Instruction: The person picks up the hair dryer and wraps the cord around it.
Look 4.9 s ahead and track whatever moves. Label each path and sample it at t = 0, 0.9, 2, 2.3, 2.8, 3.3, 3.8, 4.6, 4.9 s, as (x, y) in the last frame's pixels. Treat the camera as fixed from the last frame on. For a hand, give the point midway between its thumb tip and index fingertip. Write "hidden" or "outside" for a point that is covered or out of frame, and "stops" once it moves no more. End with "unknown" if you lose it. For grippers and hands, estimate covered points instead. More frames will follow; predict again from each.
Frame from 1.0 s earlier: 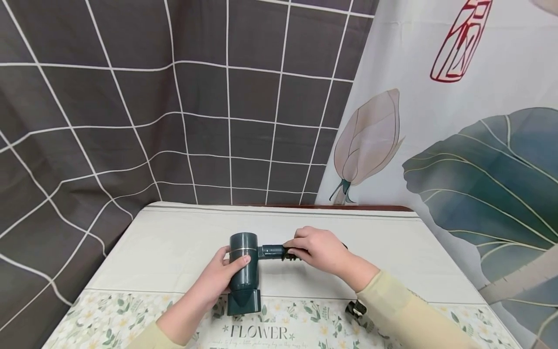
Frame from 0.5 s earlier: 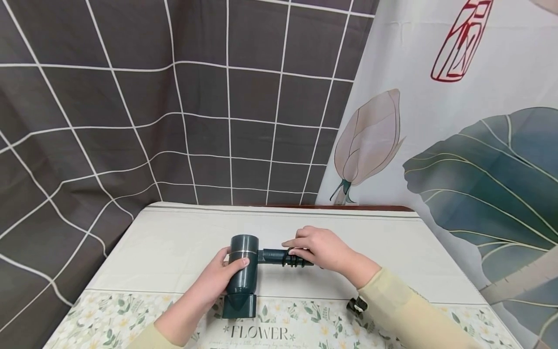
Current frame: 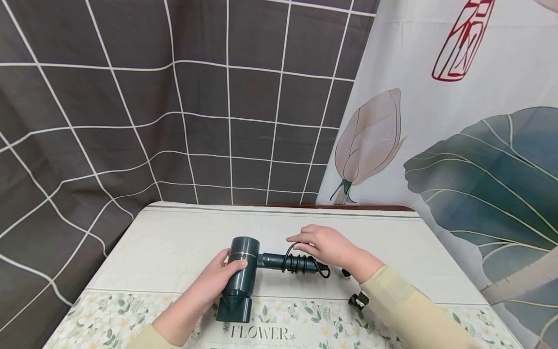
dark green hair dryer with black cord: (250, 267) (250, 270) (258, 251) (255, 247) (251, 244) (248, 241) (250, 247) (258, 258) (257, 262)
left hand: (244, 255) (244, 258) (250, 244) (246, 241) (242, 239) (237, 237) (240, 240) (250, 249) (252, 252)
right hand: (295, 246) (300, 240) (289, 254) (283, 256) (289, 250) stops

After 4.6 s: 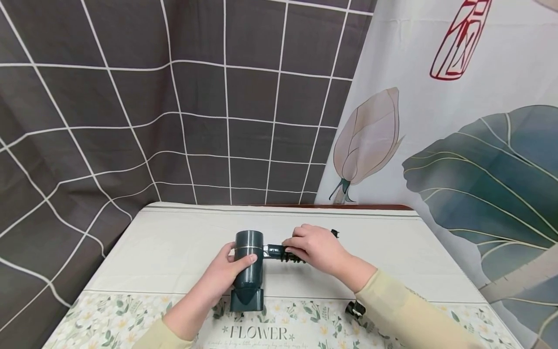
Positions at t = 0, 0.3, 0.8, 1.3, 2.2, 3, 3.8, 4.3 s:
dark green hair dryer with black cord: (256, 258) (256, 262) (257, 267) (255, 267) (254, 254) (261, 249) (266, 249) (267, 250)
left hand: (249, 249) (251, 252) (250, 254) (249, 254) (247, 246) (253, 242) (260, 242) (262, 245)
right hand: (288, 250) (291, 249) (294, 250) (300, 247) unknown

